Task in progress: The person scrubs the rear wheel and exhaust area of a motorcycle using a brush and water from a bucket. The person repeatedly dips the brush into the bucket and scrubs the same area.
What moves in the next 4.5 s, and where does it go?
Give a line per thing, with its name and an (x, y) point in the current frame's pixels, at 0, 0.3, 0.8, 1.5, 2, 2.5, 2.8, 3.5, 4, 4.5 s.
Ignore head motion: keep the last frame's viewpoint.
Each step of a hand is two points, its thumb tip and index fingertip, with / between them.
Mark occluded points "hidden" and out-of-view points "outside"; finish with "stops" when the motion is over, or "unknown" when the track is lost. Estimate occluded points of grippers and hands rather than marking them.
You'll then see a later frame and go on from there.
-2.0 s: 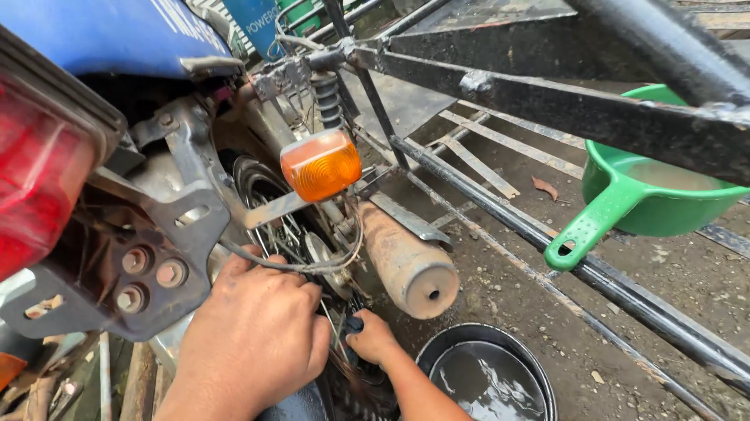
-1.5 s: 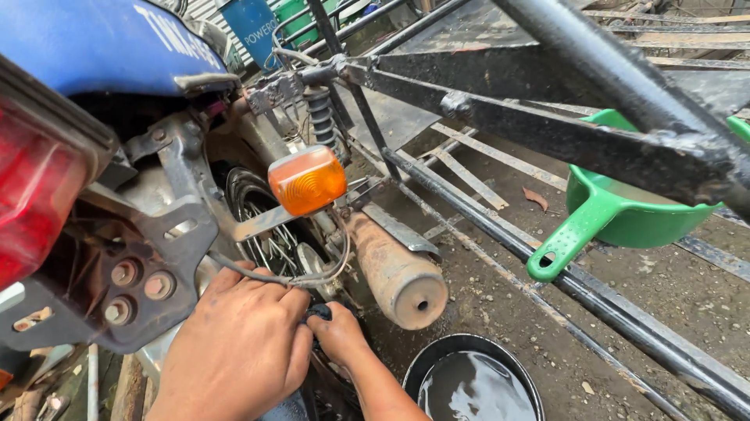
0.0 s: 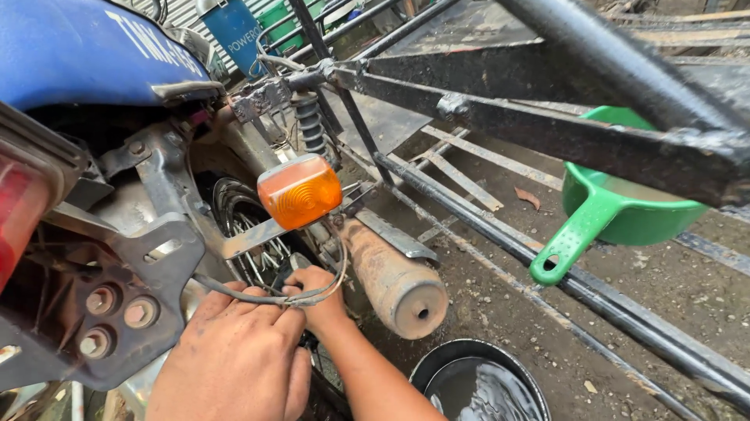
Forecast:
dark blue scrubber: (288, 275) (298, 290) (313, 315) (318, 339) (322, 341) (320, 339) (309, 347) (341, 351) (445, 383) (327, 313)
left hand: (297, 360)/(283, 342) (300, 350)/(284, 341) (299, 348)/(293, 321) (295, 359)/(279, 345) (284, 361)/(264, 354) (284, 356)/(263, 351) (295, 349)/(275, 340) (305, 342)/(285, 336) (285, 338)/(279, 326) (295, 339)/(287, 329)
right hand: (289, 291)/(291, 284) (298, 296)/(301, 294) (298, 326)/(308, 311) (303, 311)/(306, 303) (301, 302)/(305, 289) (296, 303)/(303, 296) (288, 295)/(296, 296) (347, 316)/(350, 317) (439, 403)/(445, 393) (322, 314)/(325, 305)

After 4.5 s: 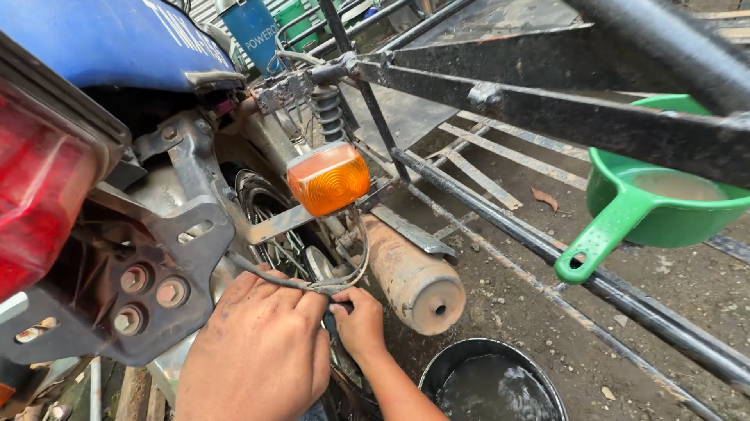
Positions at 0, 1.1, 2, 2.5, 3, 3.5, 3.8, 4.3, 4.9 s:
dark blue scrubber: (341, 308) (329, 311) (338, 331) (333, 318) (346, 338) (348, 345) (348, 340) stops
right hand: (336, 308)/(339, 300) (333, 304)/(336, 299) (335, 310)/(340, 308) (331, 315)/(337, 315) (340, 318)/(346, 319) (345, 317)/(344, 319) (342, 312)/(344, 317) (321, 290)/(327, 290) (335, 338)/(341, 336)

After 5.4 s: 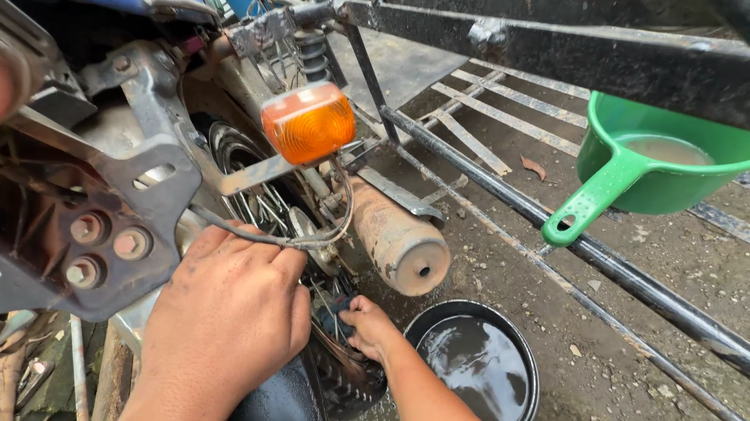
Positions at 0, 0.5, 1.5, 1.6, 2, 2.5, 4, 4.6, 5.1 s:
dark blue scrubber: (336, 319) (343, 326) hidden hidden hidden hidden hidden (349, 336) (343, 330)
left hand: (295, 286)/(280, 283) (295, 287)/(278, 286) (291, 293)/(284, 283) (292, 301)/(283, 287) (294, 295)/(285, 284) (292, 289)/(278, 290) (284, 291)/(274, 282) (289, 294)/(277, 288) (289, 294)/(279, 285)
right hand: (342, 313)/(345, 308) (352, 331)/(352, 334) (310, 308)/(307, 317) (315, 306)/(313, 323) (321, 306)/(320, 319) (326, 310)/(327, 326) (334, 339)/(337, 345) (363, 317)/(352, 319) (336, 322)/(341, 331)

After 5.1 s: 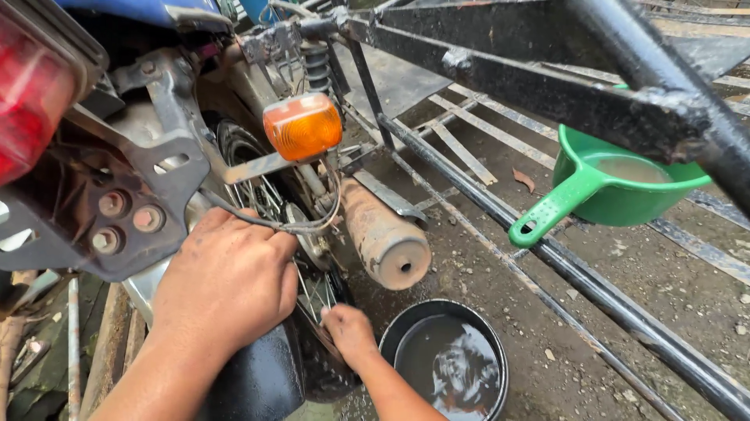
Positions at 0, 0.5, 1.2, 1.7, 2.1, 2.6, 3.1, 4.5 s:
right hand: (327, 311)/(330, 320) (325, 313)/(328, 329) (329, 308)/(324, 328) (328, 307)/(328, 322) (334, 315)/(338, 299) (337, 325)/(337, 306) (327, 326)/(332, 306) (330, 320)/(332, 318)

